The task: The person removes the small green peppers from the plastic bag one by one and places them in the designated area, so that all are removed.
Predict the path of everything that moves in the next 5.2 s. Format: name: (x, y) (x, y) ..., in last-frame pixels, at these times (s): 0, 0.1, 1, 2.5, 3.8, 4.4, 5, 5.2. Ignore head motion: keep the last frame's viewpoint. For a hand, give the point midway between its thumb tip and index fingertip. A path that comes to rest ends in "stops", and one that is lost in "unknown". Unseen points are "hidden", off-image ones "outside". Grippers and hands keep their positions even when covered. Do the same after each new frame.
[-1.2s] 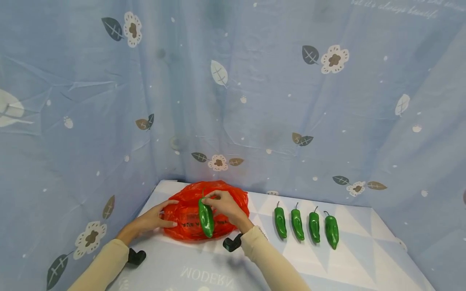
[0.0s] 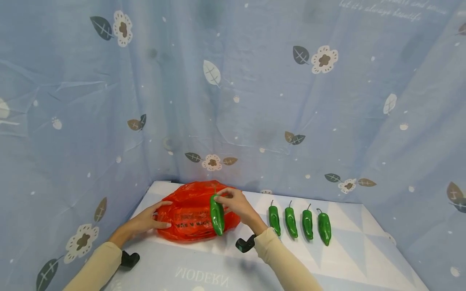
green pepper: (217, 215) (219, 215) (233, 220) (278, 224) (320, 229) (335, 233) (341, 235) (340, 236)
right hand: (213, 198) (215, 198) (229, 202) (276, 206) (319, 212) (335, 215) (342, 218) (341, 218)

